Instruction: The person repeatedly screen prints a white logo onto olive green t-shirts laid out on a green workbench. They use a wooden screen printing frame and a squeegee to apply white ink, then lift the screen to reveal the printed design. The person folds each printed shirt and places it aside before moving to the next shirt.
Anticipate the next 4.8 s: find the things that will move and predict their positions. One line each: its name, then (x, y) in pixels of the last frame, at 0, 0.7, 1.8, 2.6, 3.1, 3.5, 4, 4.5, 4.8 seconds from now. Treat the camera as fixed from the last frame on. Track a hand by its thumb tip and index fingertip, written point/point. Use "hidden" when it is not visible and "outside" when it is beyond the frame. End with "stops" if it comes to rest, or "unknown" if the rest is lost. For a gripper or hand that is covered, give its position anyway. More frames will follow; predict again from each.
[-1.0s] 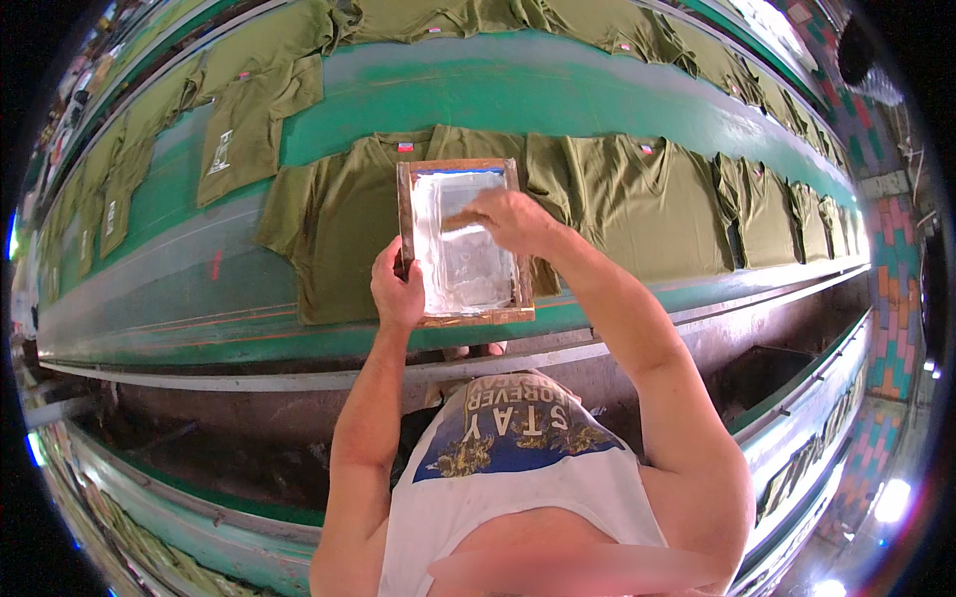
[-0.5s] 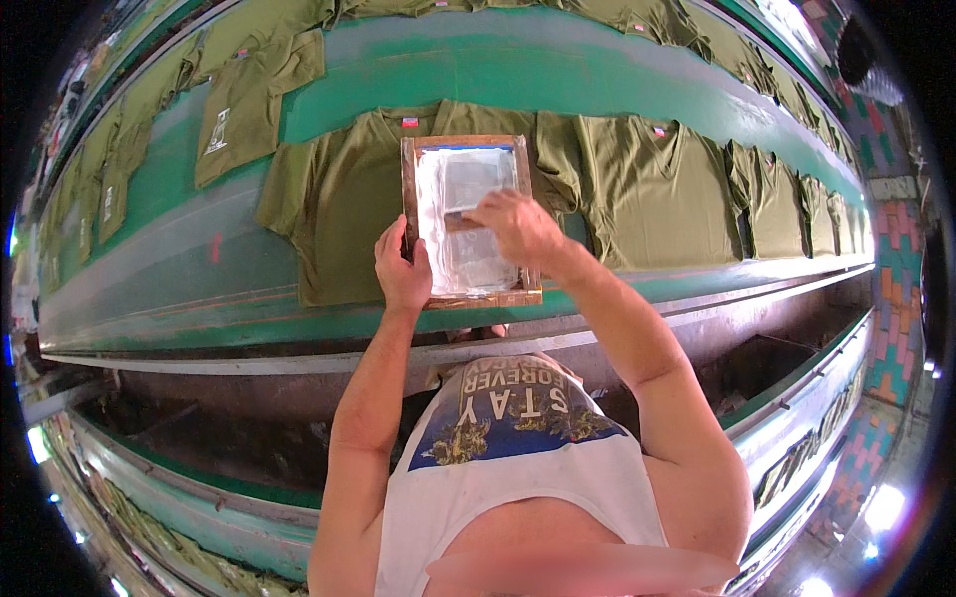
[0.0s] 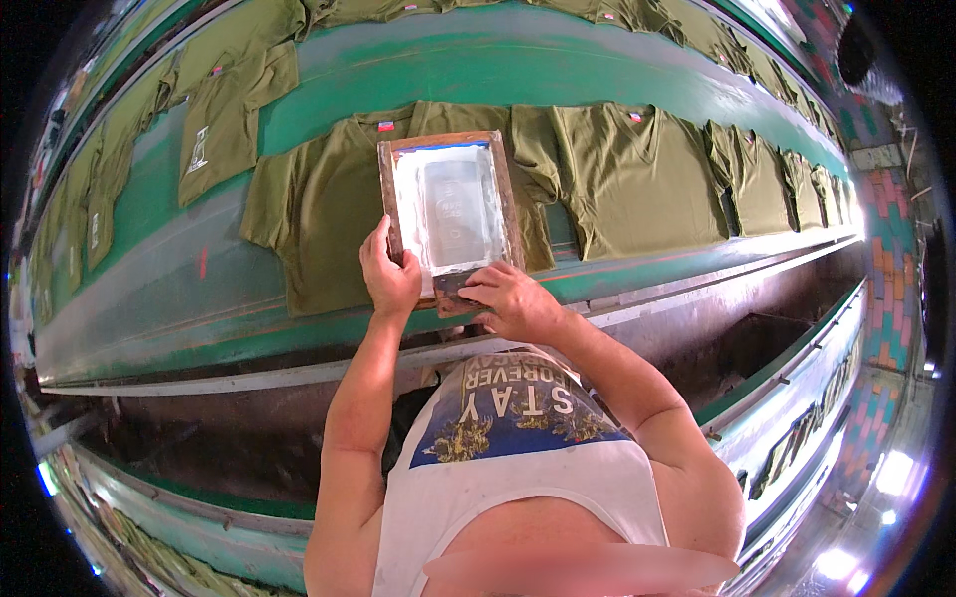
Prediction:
wooden screen printing frame: (450, 218) (472, 205) (663, 202) (663, 204) (658, 204) (655, 205) (659, 208) stops
wooden squeegee: (460, 291) (503, 298) (683, 259) (685, 261) (691, 259) (685, 252) (694, 258) (672, 177) (677, 209)
left hand: (404, 250)/(386, 218) (429, 252)/(416, 225) (635, 224)/(634, 215) (635, 229)/(636, 219) (634, 227)/(632, 210) (626, 208)/(610, 188) (634, 211)/(614, 190) stops
right hand: (484, 319)/(463, 288) (547, 248)/(545, 216) (701, 230)/(698, 214) (699, 233)/(698, 216) (704, 252)/(708, 228) (692, 272)/(686, 251) (702, 276)/(695, 257) (687, 189)/(673, 174) (693, 215)/(680, 201)

